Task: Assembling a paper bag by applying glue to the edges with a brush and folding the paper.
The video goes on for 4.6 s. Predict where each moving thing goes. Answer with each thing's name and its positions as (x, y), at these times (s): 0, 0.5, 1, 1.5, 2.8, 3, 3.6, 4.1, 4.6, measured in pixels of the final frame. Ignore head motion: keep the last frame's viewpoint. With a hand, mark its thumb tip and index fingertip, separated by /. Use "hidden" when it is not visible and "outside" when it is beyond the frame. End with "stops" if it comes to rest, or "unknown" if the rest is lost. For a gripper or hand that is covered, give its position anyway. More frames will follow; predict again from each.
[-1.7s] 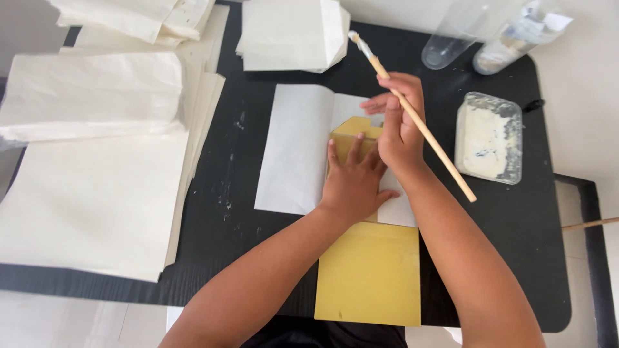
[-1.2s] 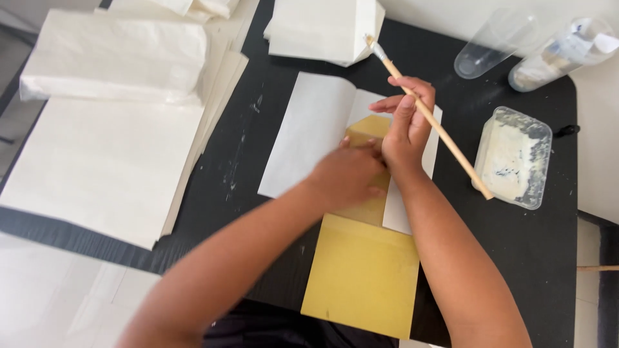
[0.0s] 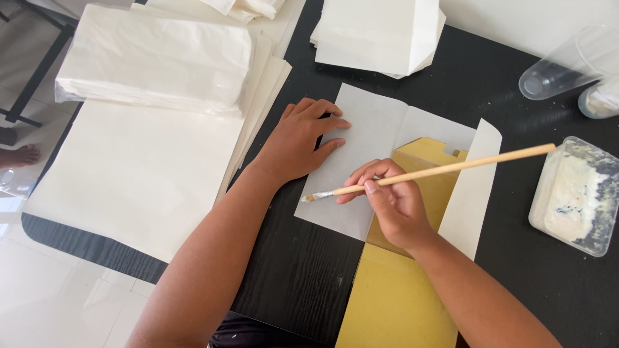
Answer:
long wooden glue brush: (426, 173) (424, 195) (409, 193) (419, 185) (445, 177) (487, 148) (460, 93) (397, 98) (396, 101)
left hand: (341, 141)/(345, 128) (340, 140)/(344, 126) (340, 140)/(344, 126) (339, 141)/(344, 126) (337, 141)/(342, 126) (373, 182)/(367, 137) (392, 278)/(405, 217) stops
right hand: (370, 184)/(362, 185) (352, 199)/(343, 197) (345, 209)/(337, 209) (355, 199)/(345, 199) (379, 189)/(370, 190) (461, 139)/(456, 138) (373, 136)/(377, 135) (339, 146)/(343, 145) (338, 152)/(342, 150)

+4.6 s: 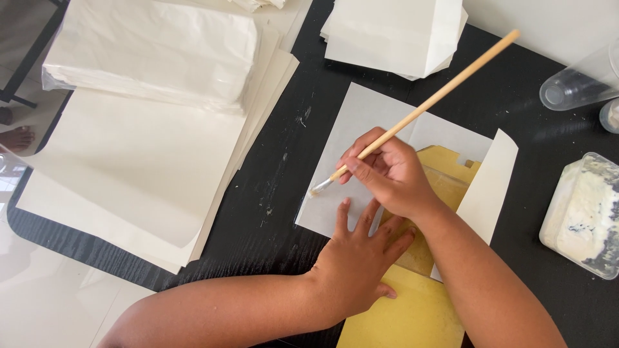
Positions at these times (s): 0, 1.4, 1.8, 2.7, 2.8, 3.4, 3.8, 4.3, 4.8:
long wooden glue brush: (415, 113) (435, 104) (439, 111) (437, 113) (455, 108) (438, 112) (453, 122) (461, 120) (470, 112)
left hand: (394, 294)/(412, 231) (396, 298)/(411, 219) stops
right hand: (347, 164)/(352, 161) (352, 145)/(366, 143) (357, 147)/(366, 143) (366, 143)/(372, 138) (376, 131)/(382, 127) (363, 138)/(375, 145) (382, 133)/(388, 134) (380, 133)/(388, 129) (393, 118)/(397, 119)

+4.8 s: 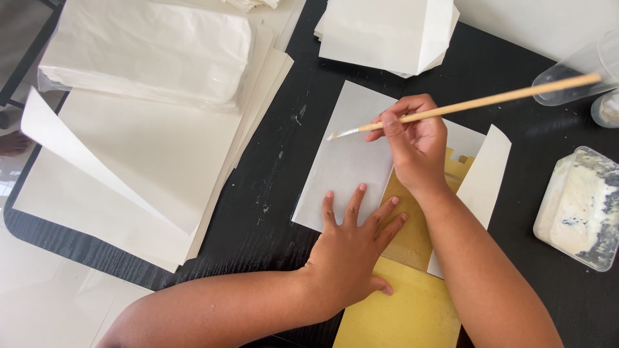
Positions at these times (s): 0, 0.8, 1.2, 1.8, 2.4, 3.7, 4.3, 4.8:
long wooden glue brush: (460, 106) (444, 111) (461, 108) (459, 108) (458, 118) (458, 108) (458, 137) (450, 137)
right hand: (385, 114)/(389, 115) (371, 130)/(381, 119) (388, 112)/(393, 112) (386, 111)/(394, 114) (376, 123)/(387, 118) (383, 114)/(388, 118) (380, 121)/(382, 117) (367, 143)/(368, 142)

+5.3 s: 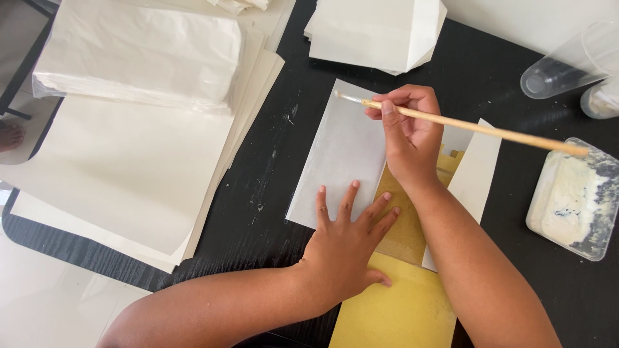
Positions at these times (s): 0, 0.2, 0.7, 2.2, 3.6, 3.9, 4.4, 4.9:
long wooden glue brush: (457, 123) (462, 116) (487, 116) (445, 38) outside outside outside outside
left hand: (391, 284)/(398, 209) (413, 257)/(386, 196) (400, 249)/(392, 198) (401, 244)/(389, 190) (396, 237)/(397, 197) (391, 233)/(394, 194) (390, 234)/(401, 195) (385, 234)/(400, 193)
right hand: (385, 102)/(388, 99) (401, 100)/(400, 101) (415, 109)/(402, 113) (364, 70)/(368, 66) outside outside outside outside

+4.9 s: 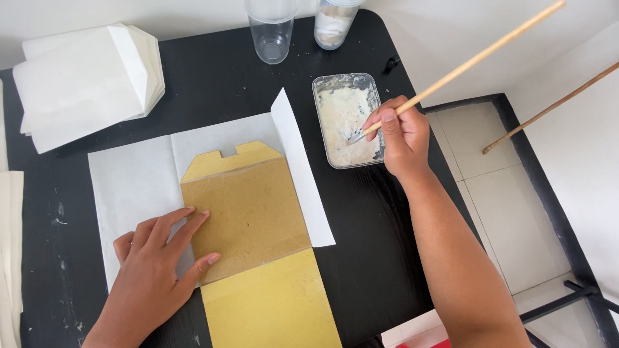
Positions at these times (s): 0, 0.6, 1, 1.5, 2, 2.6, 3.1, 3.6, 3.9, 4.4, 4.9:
long wooden glue brush: (450, 76) (437, 78) (428, 79) (416, 83) (426, 83) (411, 81) (433, 143) (321, 185) (287, 200) (266, 203) (217, 175)
left hand: (213, 259)/(204, 215) (210, 256)/(205, 216) (210, 255)/(205, 216) (211, 256)/(205, 217) (210, 255)/(204, 216) (209, 254)/(204, 217) (210, 255)/(203, 216) (210, 255)/(202, 222) (208, 254)/(199, 222) (256, 294)/(253, 236) (254, 295)/(261, 239)
right hand: (386, 111)/(374, 123) (385, 107)/(371, 124) (377, 110)/(365, 127) (373, 113)/(365, 128) (382, 113)/(372, 126) (362, 126)/(355, 140) (381, 124)/(366, 112) (298, 188)/(303, 177) (267, 195)/(265, 183) (243, 203)/(242, 181) (177, 162)/(187, 146)

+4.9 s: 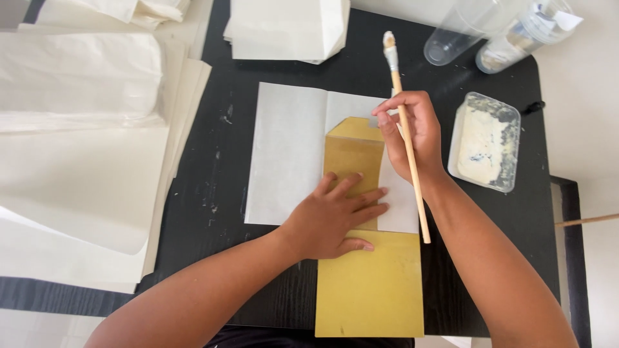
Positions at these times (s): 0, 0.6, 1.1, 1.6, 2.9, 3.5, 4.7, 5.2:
long wooden glue brush: (407, 137) (340, 6) (345, 23) (346, 26) (357, 44) (333, 29) (360, 44) (353, 28)
left hand: (374, 251)/(383, 208) (372, 246)/(386, 205) (361, 205)/(343, 160) (360, 202)/(341, 151) stops
right hand: (383, 113)/(390, 104) (289, 47)/(283, 60) (285, 70)/(287, 64) (284, 71)/(285, 65) (288, 73)/(293, 66) (279, 73)/(290, 78) (292, 68)/(298, 66) (292, 66)/(293, 61)

